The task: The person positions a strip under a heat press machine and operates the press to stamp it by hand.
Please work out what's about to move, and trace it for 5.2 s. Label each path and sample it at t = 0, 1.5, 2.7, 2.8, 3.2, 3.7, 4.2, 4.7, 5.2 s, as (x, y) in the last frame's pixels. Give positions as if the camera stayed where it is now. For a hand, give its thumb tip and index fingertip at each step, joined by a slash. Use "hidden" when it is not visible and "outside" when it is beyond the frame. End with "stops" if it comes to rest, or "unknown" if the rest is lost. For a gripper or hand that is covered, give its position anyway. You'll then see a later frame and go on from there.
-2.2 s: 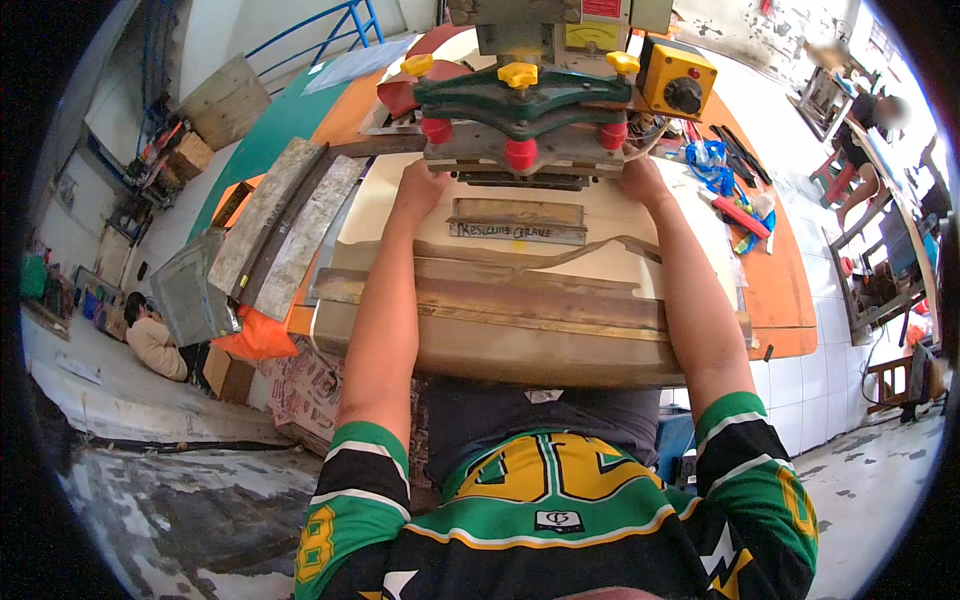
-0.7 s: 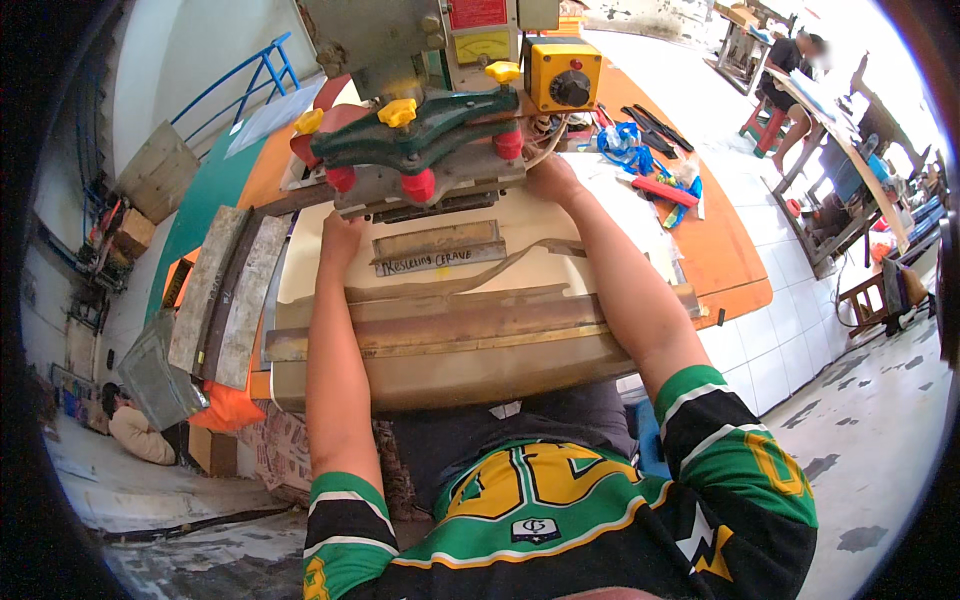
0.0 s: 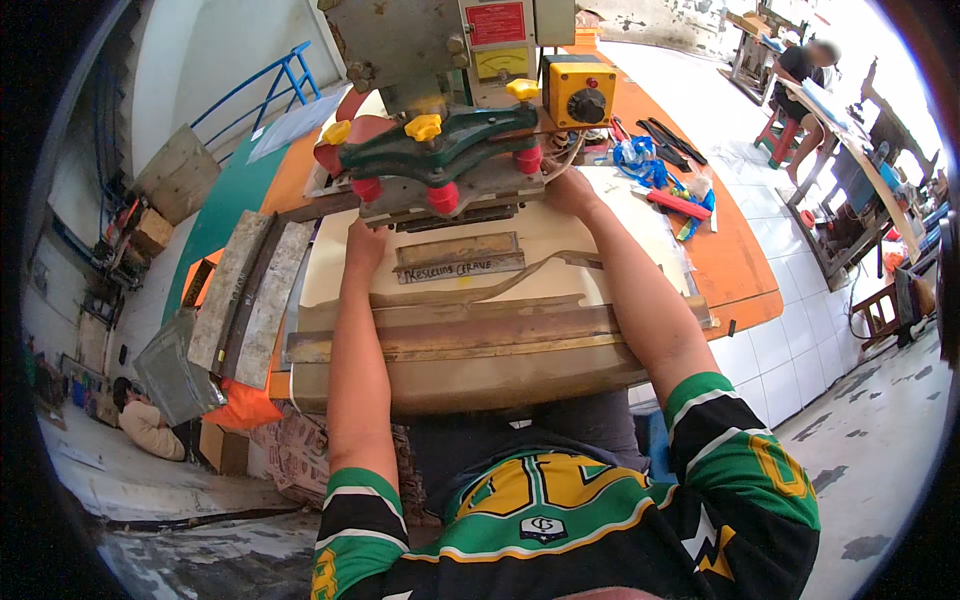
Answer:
left hand: (382, 231)/(374, 226) (384, 228)/(385, 207) stops

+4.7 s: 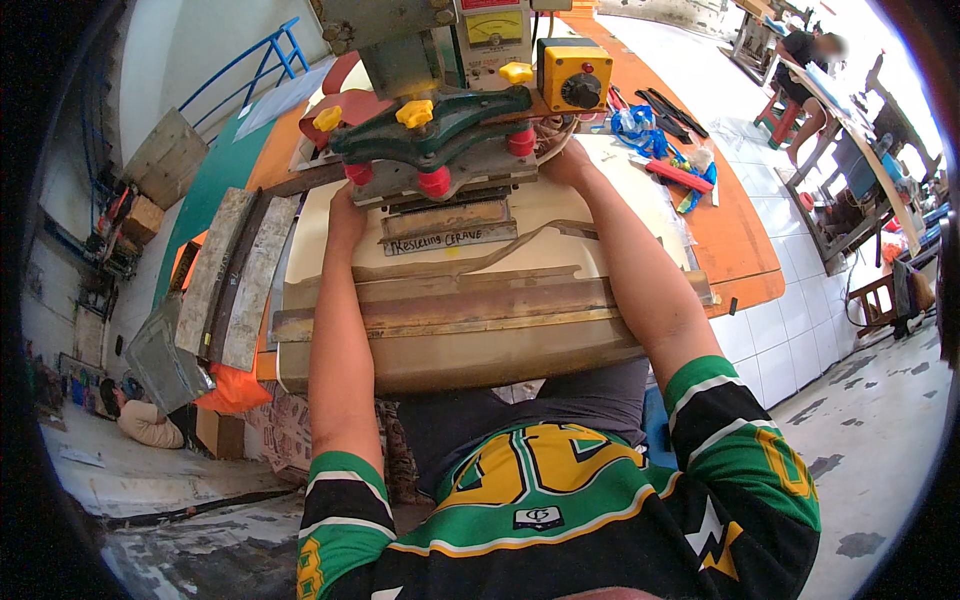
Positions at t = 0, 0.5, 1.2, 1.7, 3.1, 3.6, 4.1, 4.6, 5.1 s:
left hand: (363, 205)/(370, 181) (364, 203)/(370, 183) (366, 198)/(369, 182) (364, 201)/(369, 182) (364, 200)/(367, 182) (366, 198)/(361, 189) (363, 203)/(349, 203) (369, 193)/(364, 186) (368, 195)/(366, 187)

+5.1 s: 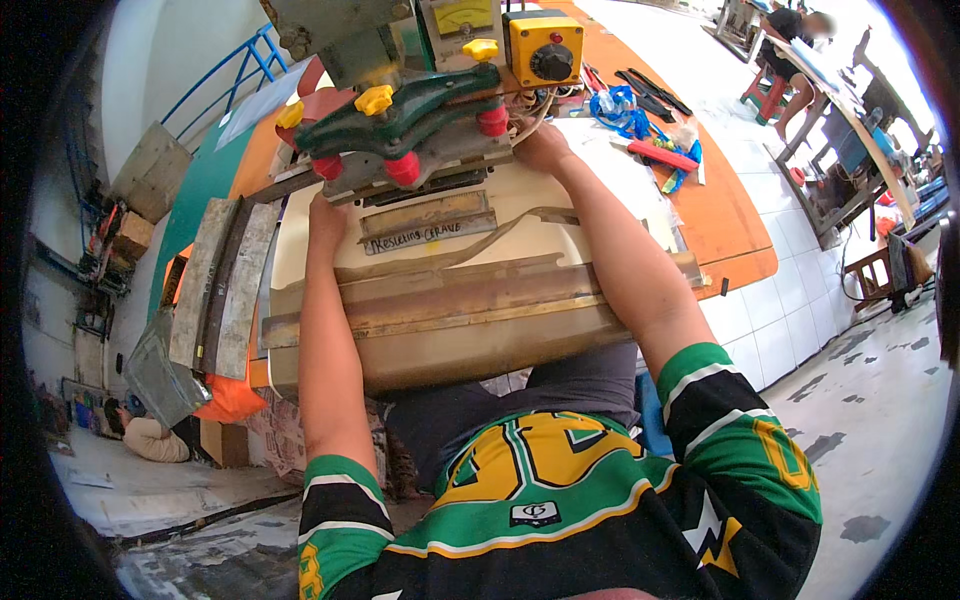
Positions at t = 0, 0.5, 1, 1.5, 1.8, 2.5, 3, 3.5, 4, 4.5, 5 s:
right hand: (517, 142)/(511, 129) (514, 138)/(511, 126) (518, 140)/(516, 129) (514, 137)/(511, 125) (514, 138)/(513, 127) (510, 137)/(509, 127) (511, 137)/(512, 128) (520, 125)/(512, 105) (515, 135)/(510, 122) stops

